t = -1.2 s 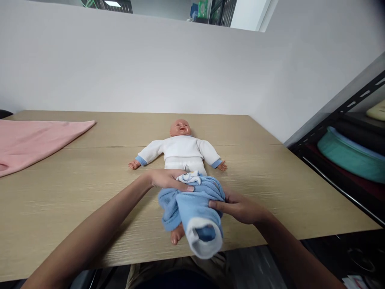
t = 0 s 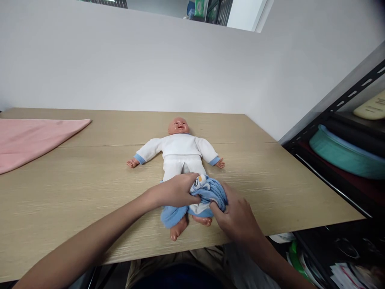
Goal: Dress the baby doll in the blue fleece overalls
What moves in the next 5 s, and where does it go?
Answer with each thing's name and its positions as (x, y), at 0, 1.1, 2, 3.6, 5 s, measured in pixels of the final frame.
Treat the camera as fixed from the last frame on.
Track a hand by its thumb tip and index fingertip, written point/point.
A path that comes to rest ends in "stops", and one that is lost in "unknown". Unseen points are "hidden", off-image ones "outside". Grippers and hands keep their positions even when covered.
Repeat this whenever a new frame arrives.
blue fleece overalls: (202, 197) (200, 199) (191, 194) (183, 172) (183, 167)
left hand: (199, 199)/(200, 191) (200, 204)/(205, 192) (193, 190)/(182, 178) (166, 154)/(166, 153) (164, 149)/(164, 151)
right hand: (213, 200)/(211, 190) (214, 209)/(217, 198) (205, 167)/(204, 168) unknown

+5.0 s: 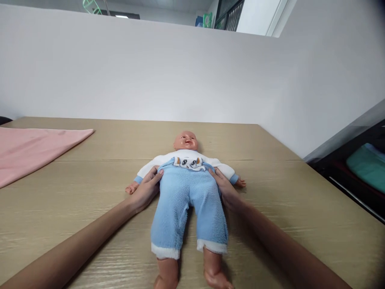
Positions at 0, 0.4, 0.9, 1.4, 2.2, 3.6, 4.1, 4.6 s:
left hand: (166, 171)/(166, 172) (163, 165)/(163, 170) (157, 166)/(156, 169) (157, 171)/(159, 173) (153, 161)/(154, 164) (171, 160)/(170, 158) (174, 153)/(174, 158) (156, 168)/(162, 156)
right hand: (208, 169)/(203, 168) (209, 164)/(210, 170) (167, 151)/(165, 152) (149, 164)/(141, 162) (163, 161)/(159, 161) (171, 154)/(175, 152) (174, 156)/(179, 155) (180, 151)/(185, 147)

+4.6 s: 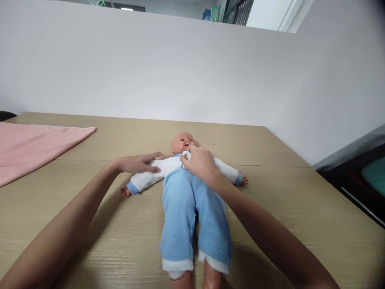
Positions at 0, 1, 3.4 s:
blue fleece overalls: (193, 194) (192, 200) (191, 204)
baby doll in white top: (189, 177) (189, 181) (186, 185)
left hand: (157, 172)/(164, 160) (214, 174)/(211, 171) (199, 156)/(201, 158)
right hand: (183, 155)/(188, 151) (233, 184)/(234, 171) (208, 158)/(204, 158)

